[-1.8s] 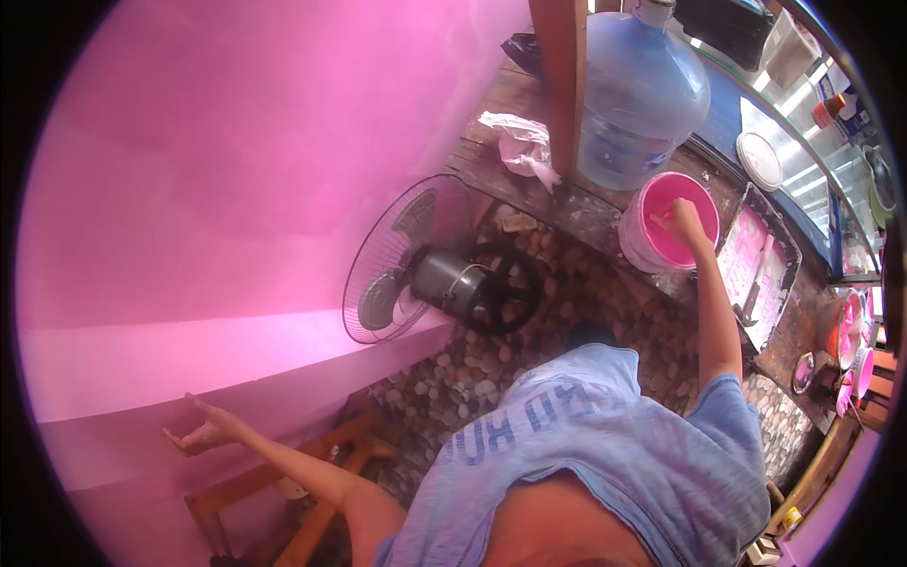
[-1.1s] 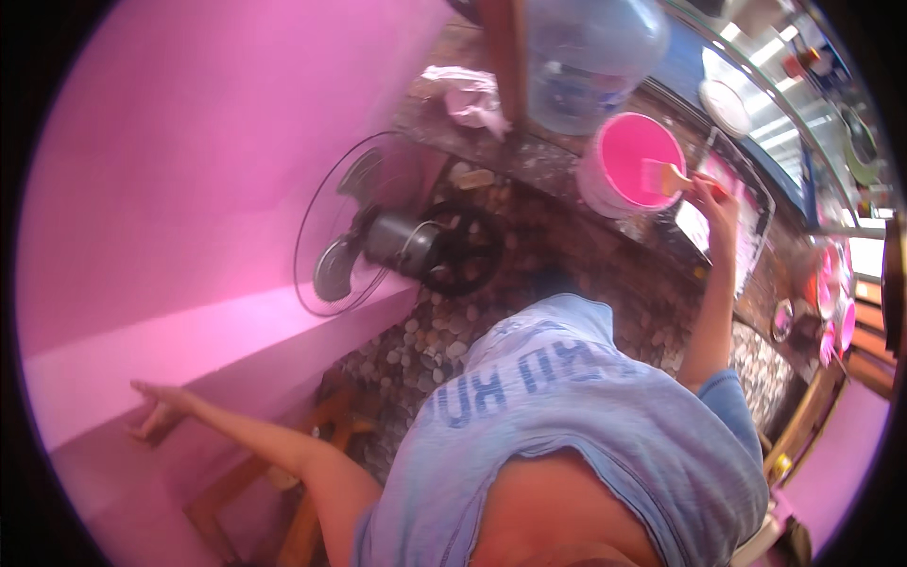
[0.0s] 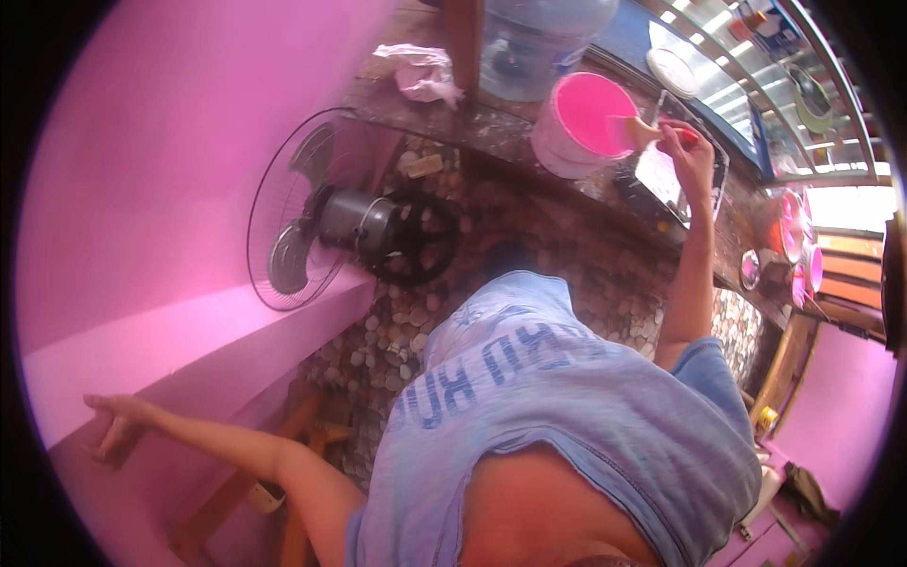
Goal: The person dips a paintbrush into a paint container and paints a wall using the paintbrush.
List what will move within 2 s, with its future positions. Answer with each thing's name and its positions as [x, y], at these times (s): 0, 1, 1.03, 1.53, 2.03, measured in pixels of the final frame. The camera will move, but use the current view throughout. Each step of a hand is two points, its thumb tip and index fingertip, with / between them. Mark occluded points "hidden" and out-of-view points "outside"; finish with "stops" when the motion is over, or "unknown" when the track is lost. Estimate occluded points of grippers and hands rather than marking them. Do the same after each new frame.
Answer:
paintbrush with red-tipped handle: [652, 133] [631, 119] [627, 118] [628, 110] [642, 118]
right hand: [666, 128]/[663, 122] [628, 104]/[632, 102] [622, 105]/[625, 103] [633, 90]/[628, 99] [668, 121]/[657, 117]

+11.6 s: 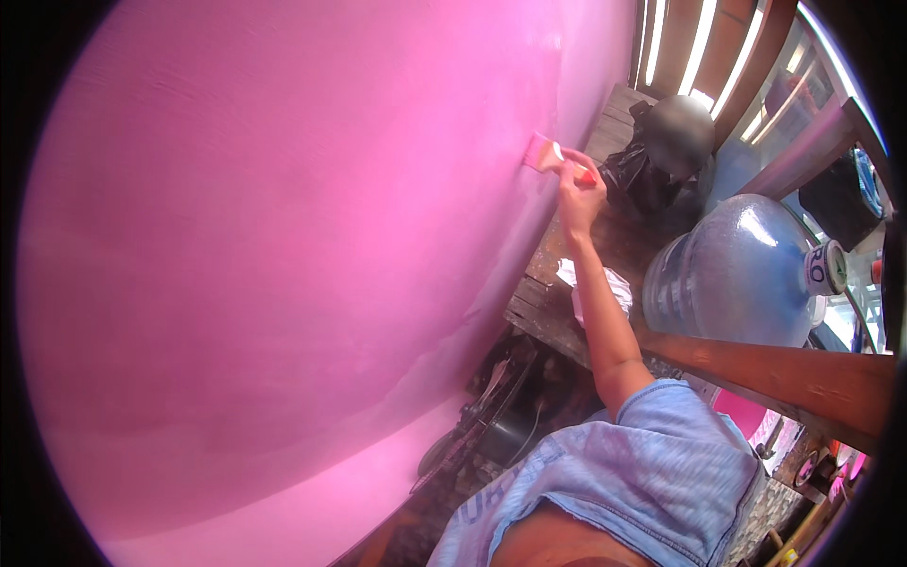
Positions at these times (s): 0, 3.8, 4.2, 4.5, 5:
paintbrush with red-tipped handle: [561, 162] [576, 189] [579, 178] [581, 161] [587, 149]
right hand: [566, 157]/[563, 151] [582, 186]/[580, 181] [584, 174]/[582, 170] [586, 154]/[585, 151] [593, 141]/[589, 138]

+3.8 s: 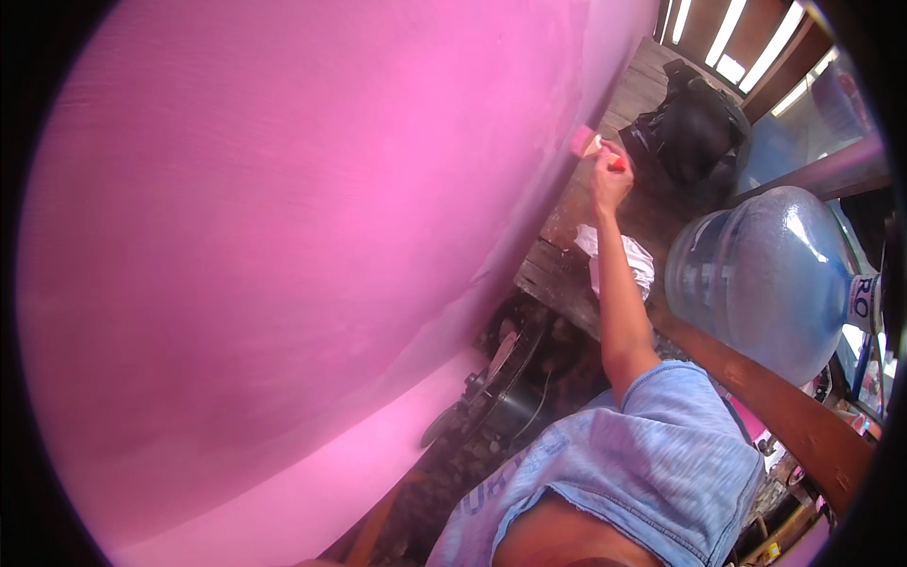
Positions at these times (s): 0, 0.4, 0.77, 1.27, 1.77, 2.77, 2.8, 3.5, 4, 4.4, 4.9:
paintbrush with red-tipped handle: [599, 149] [603, 136] [606, 118] [613, 105] [614, 91] [619, 116] [619, 111] [624, 58] [613, 87] [618, 107] [615, 127]
right hand: [606, 146]/[603, 140] [609, 133]/[606, 128] [612, 110]/[610, 107] [620, 97]/[616, 93] [631, 90]/[628, 84] [631, 109]/[630, 107] [628, 101]/[626, 99] [634, 57]/[633, 53] [630, 79]/[629, 77] [635, 104]/[632, 100] [629, 125]/[626, 121]

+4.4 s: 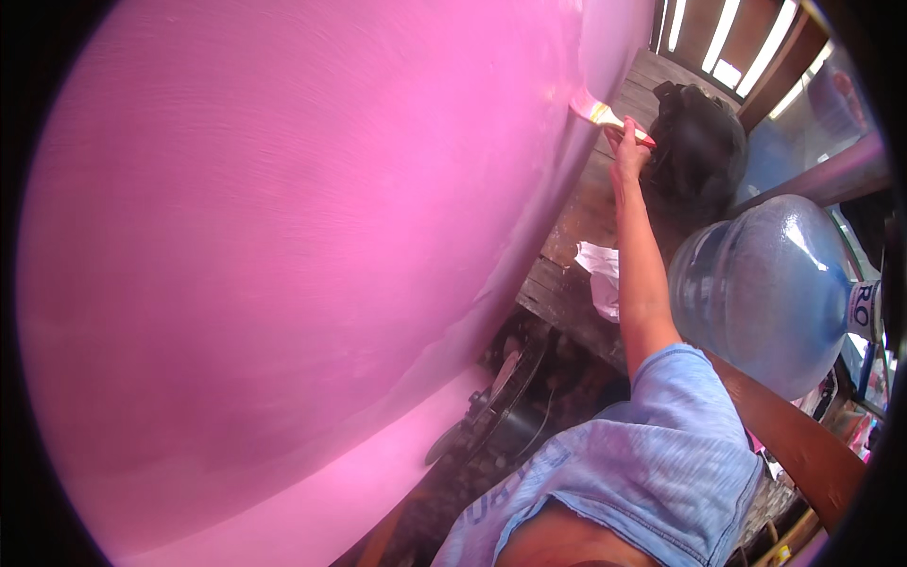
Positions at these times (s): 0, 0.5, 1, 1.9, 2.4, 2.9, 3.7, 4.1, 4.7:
paintbrush with red-tipped handle: [612, 122] [610, 142] [593, 167] [582, 190] [578, 191] [584, 176] [574, 168] [584, 125] [594, 120]
right hand: [629, 118]/[626, 114] [624, 139]/[620, 136] [604, 157]/[601, 155] [589, 182]/[586, 179] [586, 187]/[584, 182] [594, 167]/[591, 161] [594, 172]/[588, 163] [596, 125]/[590, 118] [606, 120]/[601, 111]

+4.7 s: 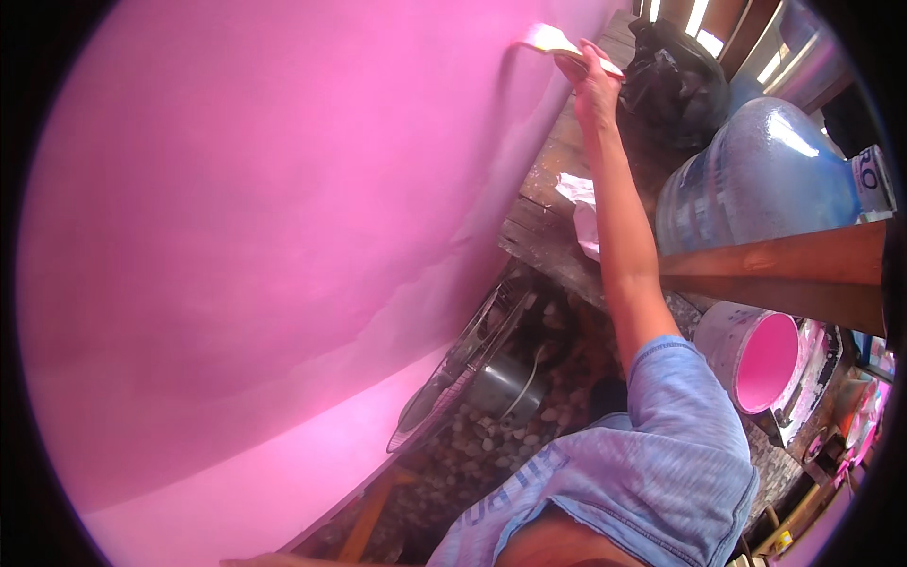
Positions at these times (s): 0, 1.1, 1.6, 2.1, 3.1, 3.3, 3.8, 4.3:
paintbrush with red-tipped handle: [572, 51] [568, 35] [574, 59] [567, 86] [559, 113] [552, 77] [559, 91] [550, 121]
right hand: [585, 49]/[580, 44] [581, 34]/[578, 30] [584, 53]/[583, 52] [574, 77]/[571, 74] [573, 101]/[567, 98] [561, 73]/[557, 67] [572, 85]/[570, 80] [556, 113]/[553, 110]

